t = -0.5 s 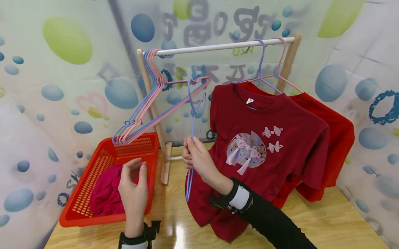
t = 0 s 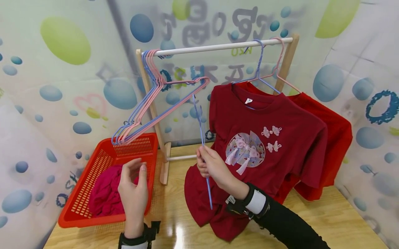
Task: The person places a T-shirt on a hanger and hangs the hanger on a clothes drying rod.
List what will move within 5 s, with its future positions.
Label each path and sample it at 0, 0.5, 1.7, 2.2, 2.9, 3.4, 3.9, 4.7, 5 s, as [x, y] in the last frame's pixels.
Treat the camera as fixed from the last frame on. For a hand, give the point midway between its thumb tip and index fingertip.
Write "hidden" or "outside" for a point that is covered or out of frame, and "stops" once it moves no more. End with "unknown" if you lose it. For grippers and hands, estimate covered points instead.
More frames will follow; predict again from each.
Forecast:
blue wire hanger: [201, 128] [206, 136] [225, 136] [226, 141] [225, 149] [223, 152] stops
magenta T-shirt: [107, 192] [107, 192] [107, 192] [107, 192] [107, 192] [107, 192] [107, 192] [127, 190] [125, 184]
left hand: [147, 162] [149, 162] [148, 162] [144, 164] [111, 166] [122, 162] [132, 183] [125, 176] [124, 165]
right hand: [203, 153] [212, 158] [239, 153] [243, 156] [247, 161] [244, 164] [245, 165] stops

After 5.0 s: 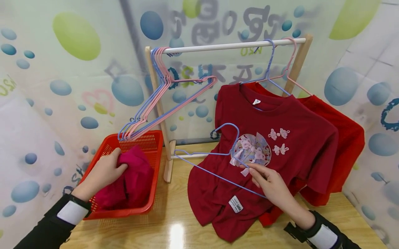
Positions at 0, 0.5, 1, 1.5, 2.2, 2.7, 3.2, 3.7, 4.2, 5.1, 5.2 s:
blue wire hanger: [231, 154] [236, 151] [244, 145] [249, 142] [253, 141] [252, 141] [252, 140] [254, 140] [263, 138] [277, 148] [279, 150]
magenta T-shirt: [130, 180] [133, 167] [150, 148] [167, 126] [201, 181] [208, 189] [214, 187] [215, 186] [208, 186] [198, 181] [198, 182]
left hand: [129, 161] [133, 147] [139, 128] [148, 139] [203, 157] [212, 165] [221, 188] [213, 188] [194, 179] [183, 160] [183, 159]
right hand: [252, 168] [255, 165] [261, 162] [266, 159] [270, 158] [268, 158] [269, 158] [272, 157] [280, 156] [294, 164] [296, 165]

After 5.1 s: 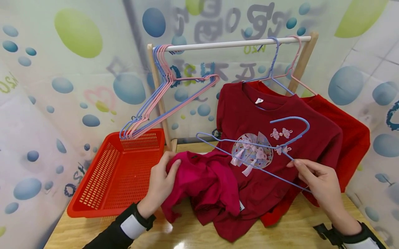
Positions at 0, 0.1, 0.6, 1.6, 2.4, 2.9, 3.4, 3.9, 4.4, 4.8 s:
blue wire hanger: [280, 148] [283, 150] [282, 160] [278, 166] [264, 168] [254, 169] [246, 172] [243, 172] [238, 172] [232, 173]
magenta T-shirt: [203, 183] [203, 183] [201, 185] [203, 188] [205, 190] [205, 189] [207, 189] [208, 189] stops
left hand: [185, 159] [185, 159] [187, 158] [196, 171] [201, 178] [205, 178] [208, 180] [209, 179] [212, 179] [215, 178]
right hand: [298, 164] [300, 165] [301, 172] [296, 177] [282, 175] [274, 176] [266, 177] [264, 178] [260, 178] [256, 179]

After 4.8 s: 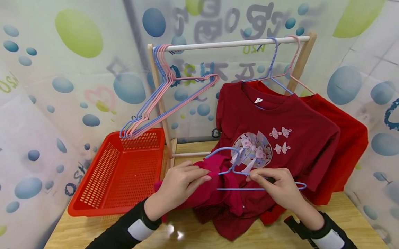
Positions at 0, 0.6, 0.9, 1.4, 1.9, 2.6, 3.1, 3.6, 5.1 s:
blue wire hanger: [231, 172] [228, 172] [213, 160] [193, 150] [190, 149] [172, 138] [167, 137] [170, 141] [182, 153]
magenta T-shirt: [210, 188] [212, 189] [201, 185] [197, 184] [197, 185] [205, 177] [214, 176] [222, 177] [220, 186]
left hand: [215, 177] [216, 176] [203, 167] [188, 161] [186, 161] [170, 155] [164, 153] [166, 156] [176, 164]
right hand: [255, 178] [254, 180] [282, 158] [250, 158] [227, 160] [263, 140] [280, 135] [294, 137] [280, 148]

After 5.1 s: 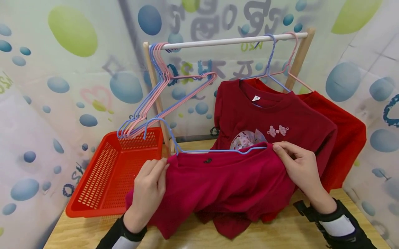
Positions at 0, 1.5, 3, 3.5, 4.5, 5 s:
blue wire hanger: [180, 152] [191, 156] [205, 158] [208, 158] [223, 158] [235, 155]
magenta T-shirt: [218, 185] [208, 191] [210, 194] [212, 194] [219, 194] [218, 193]
left hand: [174, 164] [184, 166] [195, 166] [199, 167] [212, 163] [175, 172]
right hand: [278, 147] [251, 158] [237, 160] [235, 161] [240, 160] [250, 157]

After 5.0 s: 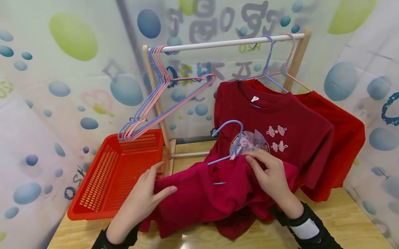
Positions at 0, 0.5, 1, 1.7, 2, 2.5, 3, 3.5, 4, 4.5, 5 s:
blue wire hanger: [234, 155] [244, 152] [252, 151] [237, 154] [229, 155] [215, 150] [203, 147] [198, 145] [205, 151] [211, 150] [211, 150]
magenta T-shirt: [218, 194] [218, 192] [219, 190] [219, 192] [219, 192] [219, 189] [218, 186] [221, 184] [216, 188] stops
right hand: [250, 157] [259, 155] [266, 155] [252, 157] [245, 159] [264, 157] [283, 158] [302, 160] [273, 159] [264, 164] [264, 163]

